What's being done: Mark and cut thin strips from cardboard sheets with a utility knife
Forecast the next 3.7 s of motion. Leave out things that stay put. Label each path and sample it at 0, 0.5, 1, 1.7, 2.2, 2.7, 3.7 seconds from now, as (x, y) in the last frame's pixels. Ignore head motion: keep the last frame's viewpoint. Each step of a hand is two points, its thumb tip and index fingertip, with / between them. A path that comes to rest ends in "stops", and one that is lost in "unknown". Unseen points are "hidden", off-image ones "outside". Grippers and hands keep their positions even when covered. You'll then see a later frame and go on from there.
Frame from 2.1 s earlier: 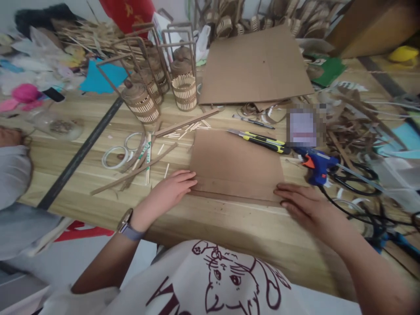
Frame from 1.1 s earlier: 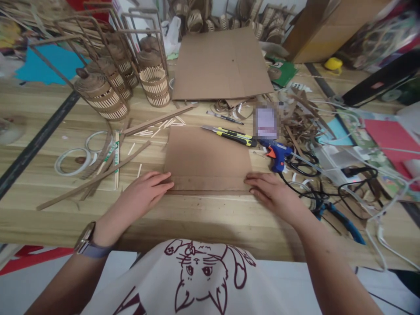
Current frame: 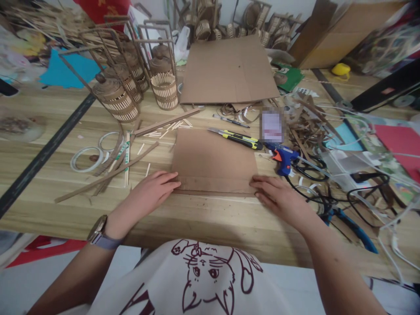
black and clear pen: (232, 121) (232, 121) (232, 121) (232, 121) (232, 121) (232, 121) (288, 177)
left hand: (170, 188)/(180, 185) (170, 186)/(180, 185) (170, 187)/(179, 184) (168, 184)/(180, 184) (187, 179)/(210, 186) (208, 179)/(234, 186) (214, 180)/(237, 186)
right hand: (258, 192)/(248, 187) (257, 191)/(249, 187) (258, 191)/(249, 187) (257, 191)/(249, 185) (257, 190)/(249, 186) (257, 180)/(252, 183) (273, 172)/(276, 176)

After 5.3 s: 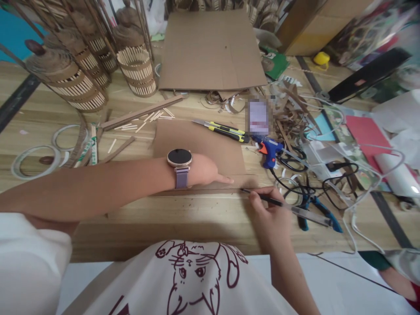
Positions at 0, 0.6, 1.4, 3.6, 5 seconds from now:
black and clear pen: (285, 206) (245, 214) (313, 218) (173, 210) (160, 212)
right hand: (252, 192)/(253, 196) (219, 198)/(219, 201) (270, 192)/(270, 195) (169, 197)/(168, 198) (158, 198)/(157, 201)

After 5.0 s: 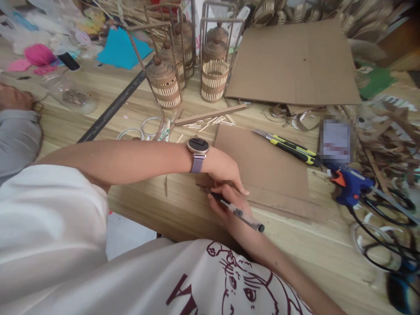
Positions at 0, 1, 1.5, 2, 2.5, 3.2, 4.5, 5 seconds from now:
black and clear pen: (235, 211) (397, 240) (264, 152) stops
yellow and black utility knife: (290, 148) (290, 148) (290, 148) (306, 138) (353, 232) (332, 268) (251, 179) (249, 180)
wide cardboard straightedge strip: (257, 197) (255, 196) (253, 194) (255, 176) (249, 164) stops
small cardboard sheet: (260, 169) (260, 169) (260, 169) (260, 169) (260, 169) (260, 169) (260, 154) (257, 153)
left hand: (242, 196)/(235, 194) (216, 183)/(244, 195) (232, 195)/(249, 193) (234, 173)/(247, 174) (224, 189)/(230, 181) (212, 185)/(224, 179) (246, 158)/(248, 141) (248, 161)/(249, 143)
right hand: (212, 195)/(211, 198) (342, 220)/(341, 228) (278, 161)/(281, 161) (294, 147)/(299, 141) (347, 210)/(321, 207) (320, 257)/(297, 226) (247, 182)/(248, 178) (247, 183)/(248, 179)

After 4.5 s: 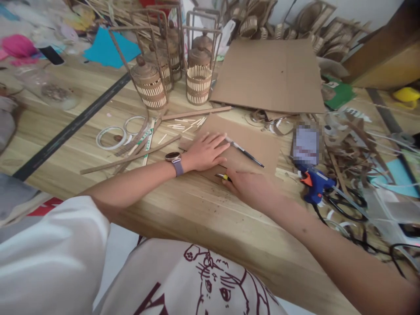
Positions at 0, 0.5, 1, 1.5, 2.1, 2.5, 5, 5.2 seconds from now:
yellow and black utility knife: (228, 179) (226, 179) (225, 179) (223, 177) (226, 180) (228, 182) (278, 208) (283, 212)
right hand: (225, 181)/(228, 177) (225, 182)/(227, 179) (225, 182)/(228, 181) (233, 182)/(227, 178) (239, 185)/(231, 185) (241, 186)/(235, 188) (280, 209)/(273, 204) (284, 214)/(287, 216)

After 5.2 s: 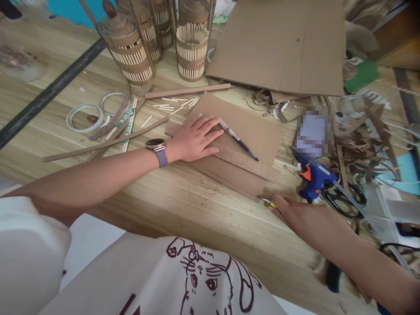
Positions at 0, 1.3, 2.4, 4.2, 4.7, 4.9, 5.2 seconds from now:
yellow and black utility knife: (276, 207) (247, 189) (221, 174) hidden (254, 194) (258, 197) (264, 200)
right hand: (276, 208)/(279, 210) (240, 192)/(247, 192) (217, 176)/(222, 172) unknown

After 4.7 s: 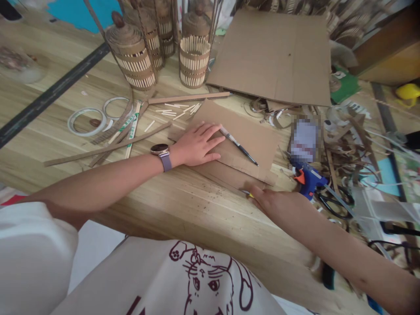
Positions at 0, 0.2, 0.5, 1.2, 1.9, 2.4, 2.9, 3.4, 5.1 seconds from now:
yellow and black utility knife: (253, 197) (257, 199) (263, 203) (276, 210) (272, 209) (218, 180) (209, 176) (209, 176) (220, 182)
wide cardboard straightedge strip: (222, 157) (222, 157) (222, 157) (222, 157) (222, 157) (227, 167) stops
small cardboard sheet: (230, 148) (230, 148) (230, 148) (230, 148) (230, 148) (237, 156) stops
left hand: (220, 156)/(223, 138) (219, 156)/(223, 138) (219, 156)/(223, 138) (219, 156)/(223, 138) (225, 163)/(228, 143) (220, 161)/(227, 148) (219, 160)/(227, 149) (219, 160)/(227, 149) (219, 164)/(229, 150)

